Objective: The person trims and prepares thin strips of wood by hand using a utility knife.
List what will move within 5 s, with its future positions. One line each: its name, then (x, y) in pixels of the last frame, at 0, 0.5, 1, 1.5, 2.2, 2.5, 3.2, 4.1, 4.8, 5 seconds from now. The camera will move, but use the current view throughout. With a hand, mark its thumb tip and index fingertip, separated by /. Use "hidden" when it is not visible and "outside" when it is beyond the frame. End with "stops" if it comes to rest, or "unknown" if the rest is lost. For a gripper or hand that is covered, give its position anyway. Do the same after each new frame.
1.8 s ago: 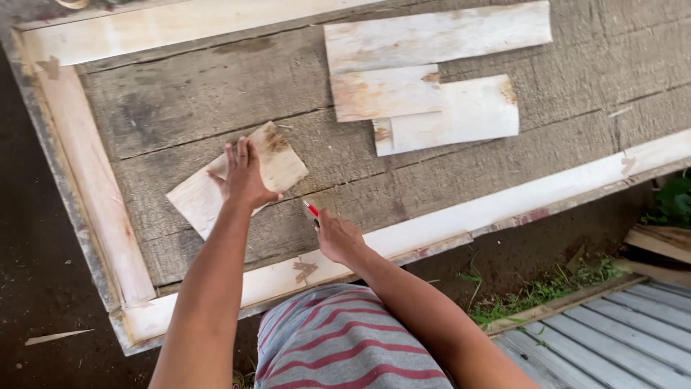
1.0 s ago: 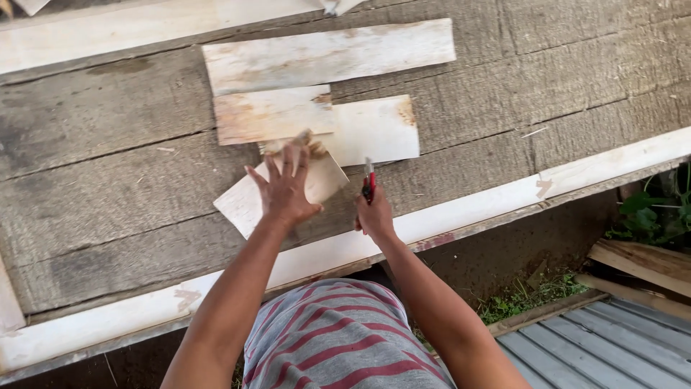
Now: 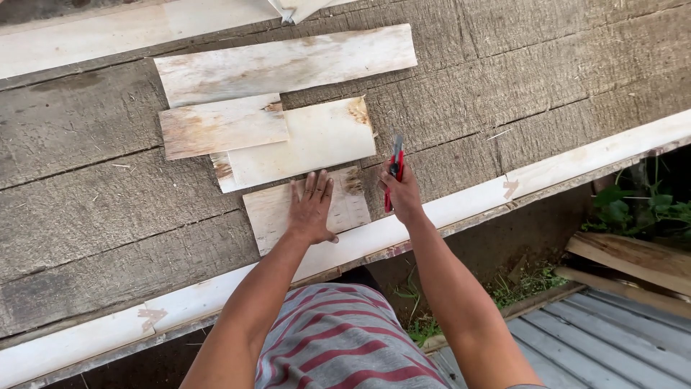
red utility knife: (395, 169) (395, 189) (477, 144) (478, 100) (454, 96) (455, 96) (453, 94) (466, 114) (476, 139) (478, 144)
short wide veneer piece: (308, 209) (320, 209) (410, 169) (422, 122) (416, 123) (416, 124) (417, 124) (421, 124) stops
left hand: (337, 241)/(331, 181) (349, 241)/(347, 181) (443, 197)/(435, 140) (450, 145)/(437, 89) (447, 143)/(430, 91) (445, 146)/(429, 91) (441, 142)/(435, 88) (449, 144)/(445, 93) stops
right hand: (381, 172)/(386, 166) (384, 193)/(388, 194) (467, 149)/(469, 154) (471, 112)/(471, 110) (454, 111)/(457, 109) (455, 111)/(457, 108) (452, 107)/(458, 107) (467, 131)/(471, 131) (479, 152)/(482, 151) (479, 157)/(482, 156)

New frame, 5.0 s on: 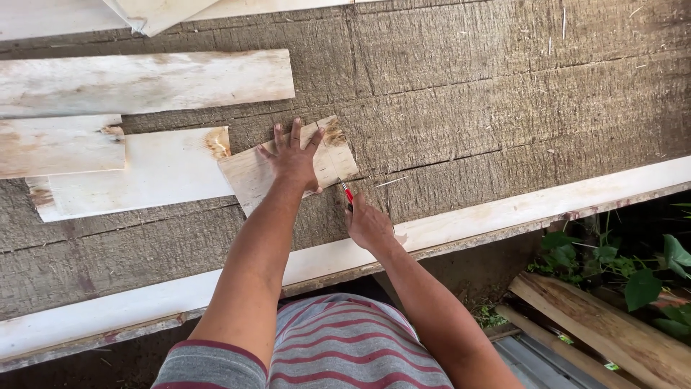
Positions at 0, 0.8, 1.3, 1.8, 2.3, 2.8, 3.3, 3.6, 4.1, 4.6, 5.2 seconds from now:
red utility knife: (349, 196) (341, 177) (335, 161) (335, 166) (341, 179) (347, 196) (354, 202) (336, 164) (326, 147) (329, 154) (367, 192)
short wide veneer piece: (288, 166) (288, 166) (287, 168) (288, 166) (288, 166) (289, 165) (290, 164) (287, 165) (287, 166) (287, 166) (275, 173)
right hand: (345, 211)/(354, 209) (338, 193)/(346, 193) (331, 178)/(341, 178) (332, 182)/(341, 181) (339, 195)/(345, 194) (345, 210)/(354, 209) (350, 218)/(361, 215) (332, 179)/(341, 181) (319, 163)/(332, 164) (327, 169)/(336, 170) (352, 207)/(365, 205)

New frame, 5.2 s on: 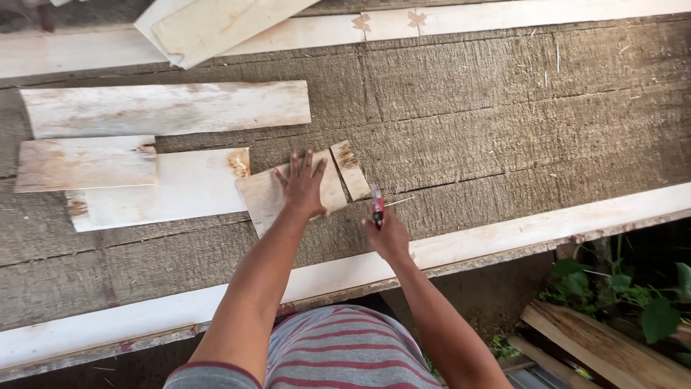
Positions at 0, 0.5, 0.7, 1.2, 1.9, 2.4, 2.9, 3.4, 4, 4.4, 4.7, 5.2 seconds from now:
red utility knife: (378, 211) (370, 176) (370, 178) (384, 154) (380, 10) (353, 189) (344, 208) (311, 227) (327, 233) (284, 243) (282, 232) (153, 170)
short wide veneer piece: (292, 192) (290, 217) (291, 221) (293, 221) (293, 221) (290, 219) (290, 222) (292, 230) (293, 229) (239, 237) (215, 243) (215, 243)
small knotted veneer offcut: (350, 170) (349, 169) (350, 171) (355, 138) outside stops
left hand: (327, 215)/(325, 160) (317, 223)/(306, 183) (320, 207)/(308, 173) (335, 173)/(328, 150) (317, 133)/(316, 118) (284, 202)/(275, 191) (230, 225)/(230, 220) (240, 248)/(233, 235) (183, 249)/(189, 241) (186, 238)/(191, 235) (133, 232)/(144, 235) (70, 187)/(79, 197)
right hand: (363, 225)/(376, 224) (354, 196)/(369, 190) (353, 197)/(371, 189) (363, 153)/(378, 152) outside/(375, 6) (340, 201)/(349, 199) (330, 225)/(339, 219) (298, 242)/(315, 234) (313, 245)/(325, 238) (272, 260)/(286, 255) (264, 243)/(276, 241) (135, 186)/(151, 180)

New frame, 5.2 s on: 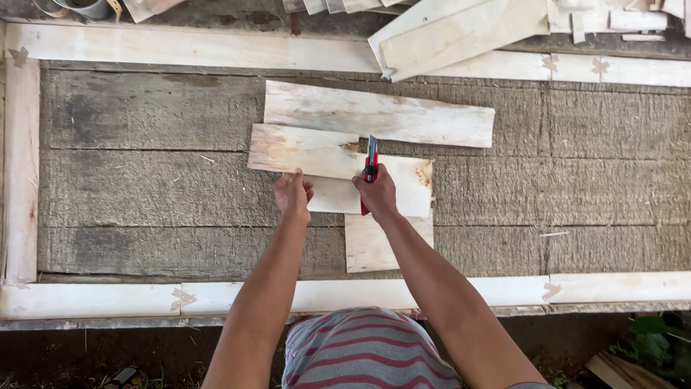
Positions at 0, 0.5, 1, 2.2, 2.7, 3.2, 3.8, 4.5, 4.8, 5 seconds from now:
red utility knife: (370, 169) (367, 165) (360, 164) (507, 217) (556, 208) (544, 197) (554, 192) (561, 197) (529, 203) (528, 195)
narrow brown-stained veneer strip: (304, 151) (301, 142) (300, 141) (448, 195) (488, 212) (481, 205) (487, 203) (492, 199) (485, 200) (484, 200)
left hand: (298, 171)/(288, 179) (302, 162)/(302, 168) (294, 160)/(287, 166) (426, 198)/(416, 174) (491, 232)/(480, 202) (488, 229)/(485, 196) (496, 224)/(491, 204) (523, 220)/(523, 187) (515, 220)/(514, 184) (513, 221)/(513, 184)
right hand: (354, 180)/(364, 177) (348, 172)/(358, 169) (342, 172)/(351, 165) (488, 210)/(497, 213) (542, 212)/(547, 209) (525, 207)/(533, 201) (536, 197)/(544, 200) (556, 198)/(552, 198) (524, 210)/(526, 214) (522, 203)/(526, 208)

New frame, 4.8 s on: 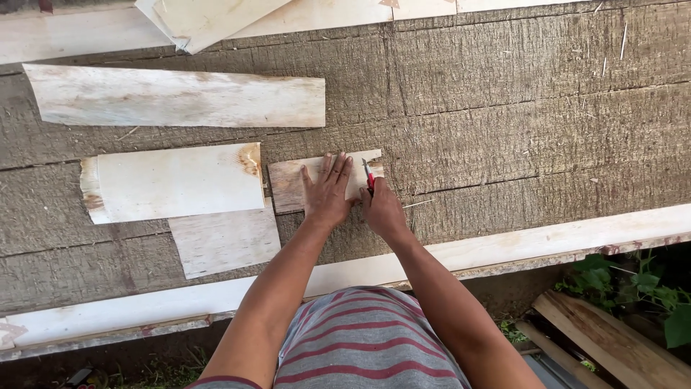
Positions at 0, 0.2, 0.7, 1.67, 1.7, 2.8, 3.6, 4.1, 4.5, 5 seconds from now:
red utility knife: (369, 179) (367, 170) (363, 166) (372, 218) (372, 221) (355, 162) (353, 158) (357, 170) (364, 194) (374, 215)
left hand: (357, 200)/(351, 160) (356, 201)/(350, 159) (351, 202)/(351, 161) (356, 202)/(351, 160) (356, 202)/(350, 160) (344, 200)/(340, 157) (343, 198)/(340, 154) (343, 198)/(337, 155) (343, 199)/(338, 156) (349, 201)/(341, 157)
right hand: (359, 189)/(371, 191) (357, 182)/(370, 185) (354, 180)/(365, 183) (364, 231)/(376, 226) (366, 234)/(378, 228) (353, 178)/(362, 163) (354, 173)/(357, 172) (355, 192)/(361, 186) (364, 216)/(365, 213) (372, 231)/(378, 229)

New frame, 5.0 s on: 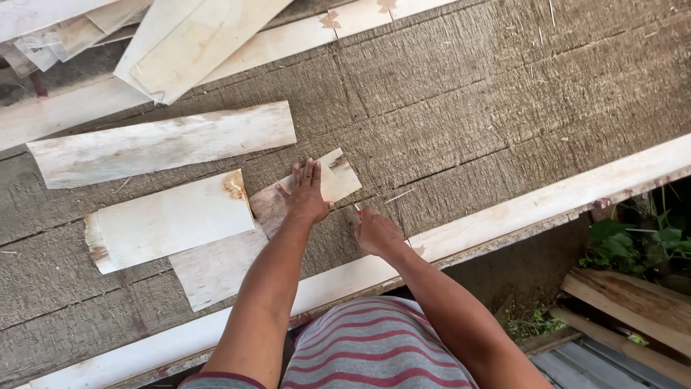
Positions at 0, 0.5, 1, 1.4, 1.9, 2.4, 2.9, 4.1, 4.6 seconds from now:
red utility knife: (358, 213) (329, 168) (326, 166) (331, 173) (339, 185) (350, 207) (339, 184) (336, 182) (345, 197)
right hand: (359, 227)/(365, 225) (328, 181)/(335, 180) (323, 180)/(332, 173) (330, 194)/(338, 184) (340, 204)/(344, 200) (353, 225)/(358, 213) (336, 197)/(344, 195) (337, 203)/(343, 197) (347, 211)/(351, 207)

